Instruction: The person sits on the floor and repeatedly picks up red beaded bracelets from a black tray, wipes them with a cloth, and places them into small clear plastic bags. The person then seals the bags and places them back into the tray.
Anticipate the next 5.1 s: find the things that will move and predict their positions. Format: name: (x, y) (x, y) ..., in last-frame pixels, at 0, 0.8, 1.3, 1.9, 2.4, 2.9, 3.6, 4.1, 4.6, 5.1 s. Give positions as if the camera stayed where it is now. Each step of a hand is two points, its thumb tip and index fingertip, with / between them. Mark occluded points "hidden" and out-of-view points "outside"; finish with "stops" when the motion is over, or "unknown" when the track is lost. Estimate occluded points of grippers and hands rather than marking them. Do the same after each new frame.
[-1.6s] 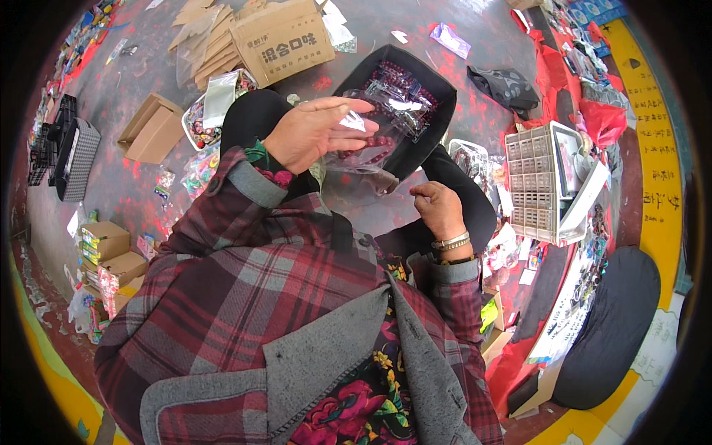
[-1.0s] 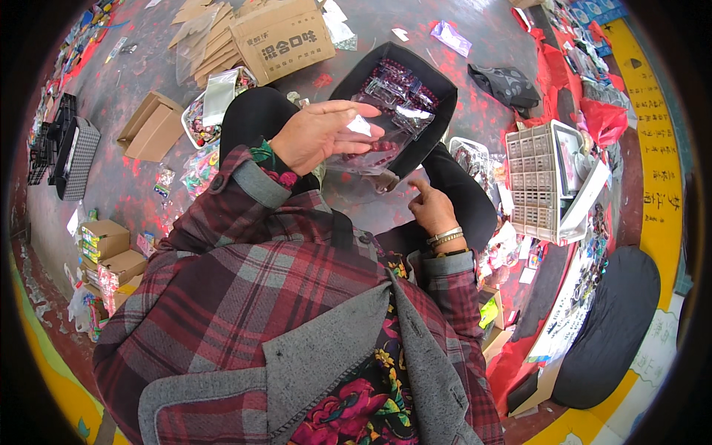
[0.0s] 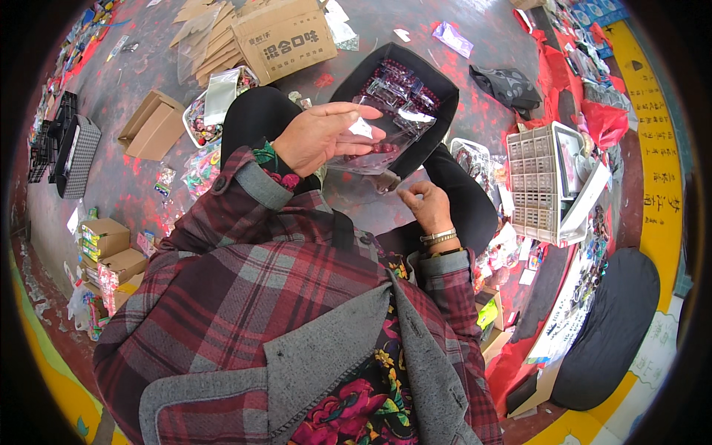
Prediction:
red bead bracelet in large clear bag: hidden (371, 151) (366, 137) (384, 167) (387, 160) (389, 174) (389, 165) (395, 160) (394, 178) (387, 183)
right hand: (406, 197)/(408, 179) (415, 192)/(420, 161) (405, 163)/(406, 142) (428, 151)/(425, 140) (430, 159)/(425, 148) (436, 165)/(433, 152) (441, 167)/(429, 165) (414, 168)/(426, 145) (402, 175)/(410, 170) (419, 187)/(430, 181)

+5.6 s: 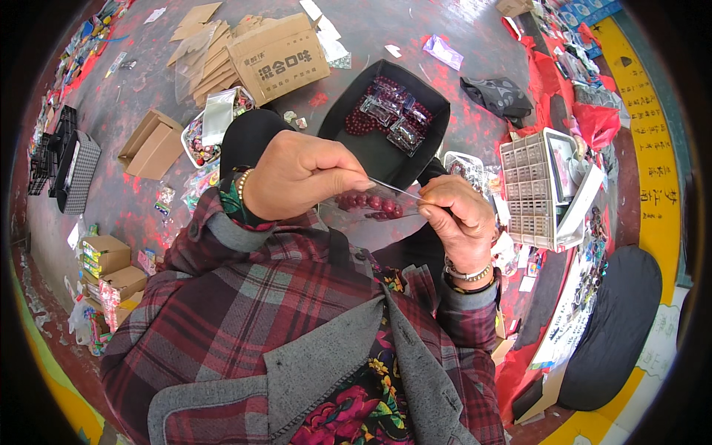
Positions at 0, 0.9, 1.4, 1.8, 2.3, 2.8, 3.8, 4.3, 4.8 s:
red bead bracelet in large clear bag: (370, 206) (388, 224) (406, 229) (411, 222) (397, 224) (450, 214) (396, 168) (433, 167) (535, 239)
left hand: (358, 182)/(356, 182) (355, 184)/(358, 190) (378, 204)/(381, 201) (392, 222)/(417, 175) (361, 214)/(363, 205) (326, 123)/(341, 120) (360, 103)/(384, 118) (377, 130)/(397, 133) (333, 143)/(344, 150)
right hand: (417, 210)/(427, 205) (412, 222)/(415, 223) (431, 234)/(426, 230) (415, 221)/(421, 212) (412, 232)/(416, 223) (501, 210)/(488, 204) (473, 198)/(453, 179) (464, 199)/(459, 185) (528, 258)/(527, 255)

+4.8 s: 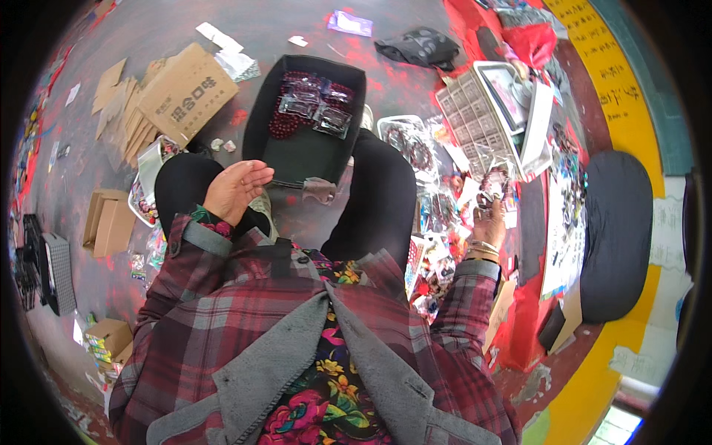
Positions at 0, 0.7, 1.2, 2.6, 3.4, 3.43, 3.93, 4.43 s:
red bead bracelet in large clear bag: (493, 181) (442, 177) (418, 152) (418, 152) hidden hidden hidden hidden
left hand: (246, 163)/(260, 165) (267, 174)/(276, 179) (271, 177)/(278, 183) (276, 175)/(283, 182) (167, 187)/(164, 170) (188, 192)/(175, 170) (182, 201)/(166, 175) (183, 216)/(169, 191)
right hand: (495, 201)/(494, 197) (444, 189)/(441, 186) (428, 192)/(430, 197) (433, 200)/(433, 200) (314, 189)/(317, 174) (304, 194)/(308, 177) (321, 199)/(319, 194) (323, 218)/(322, 211)

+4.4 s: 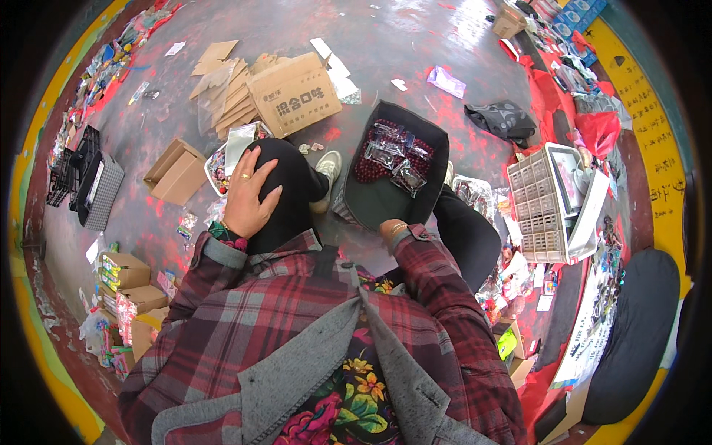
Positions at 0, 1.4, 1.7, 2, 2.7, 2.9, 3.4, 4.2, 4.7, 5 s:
small clear packet of dark beads: (408, 178) (373, 211) (360, 210) (360, 210) (360, 210) (360, 210) (360, 210) hidden hidden hidden
small clear packet of dark beads: (384, 152) (384, 152) (384, 152) (384, 143) (372, 203) (367, 215) stops
small clear packet of dark beads: hidden (375, 159) (375, 159) (375, 159) (375, 159) (370, 165) (375, 203) (398, 205) stops
right hand: (384, 247)/(385, 241) (383, 226)/(379, 225) (394, 162)/(400, 147) (396, 139)/(396, 129) (376, 233)/(371, 219) (372, 181)/(373, 170) (384, 210)/(380, 207) (375, 196)/(372, 189) (362, 209)/(373, 207) (368, 198)/(374, 199)

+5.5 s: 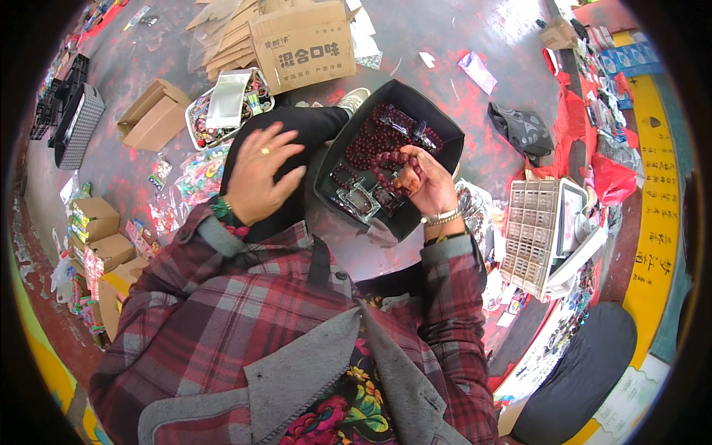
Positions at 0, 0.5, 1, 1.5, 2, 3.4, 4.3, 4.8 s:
pale mauve wiping cloth: (380, 233) (380, 233) (387, 231) (386, 211) (361, 243) (381, 250) (372, 272) (362, 262)
loose red bead bracelet: (395, 172) (342, 181) (340, 199) (341, 231) (342, 257) (387, 217) (374, 241) (350, 233)
left hand: (294, 170)/(298, 148) (348, 179)/(353, 179) (339, 184)/(348, 189) (352, 221)/(356, 227) (355, 251)/(355, 259) (274, 143)/(338, 143) (308, 155)/(346, 175) (363, 232)/(362, 225)
right hand: (424, 152)/(404, 150) (397, 203)/(400, 203) (392, 215)/(392, 219) (399, 215)/(392, 200) (366, 260)/(370, 237) (413, 230)/(401, 221) (407, 227)/(388, 229) (384, 240)/(373, 219)

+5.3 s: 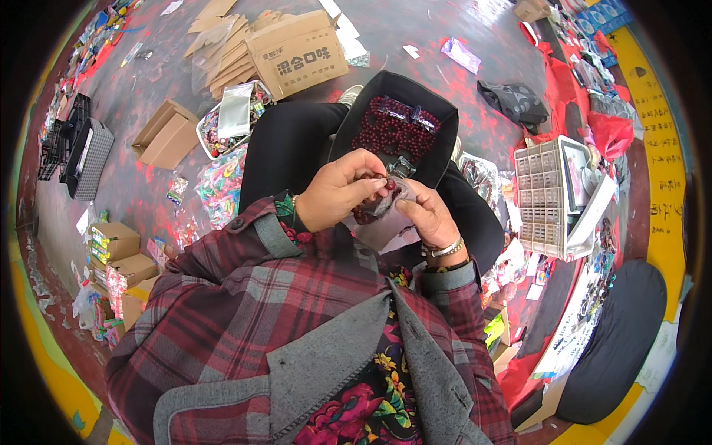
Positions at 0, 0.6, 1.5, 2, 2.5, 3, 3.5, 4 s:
pale mauve wiping cloth: (388, 214) (388, 227) (417, 204) (453, 233) (448, 185) (378, 190) (390, 214) (392, 214)
loose red bead bracelet: (374, 198) (372, 205) (365, 199) (366, 203) (370, 204) (356, 207) (362, 209) (368, 205)
left hand: (378, 182)/(384, 176) (390, 203)/(387, 192) (367, 179)/(376, 177) (371, 186)/(379, 184) (377, 187)/(383, 186) (363, 180)/(378, 178) (379, 183)/(383, 190) (377, 181)/(384, 178)
right hand: (398, 205)/(385, 187) (402, 181)/(392, 199) (429, 198)/(430, 183) (450, 220)/(452, 219) (455, 173)/(450, 167) (378, 194)/(381, 165) (394, 177)/(397, 179) (403, 177)/(390, 180)

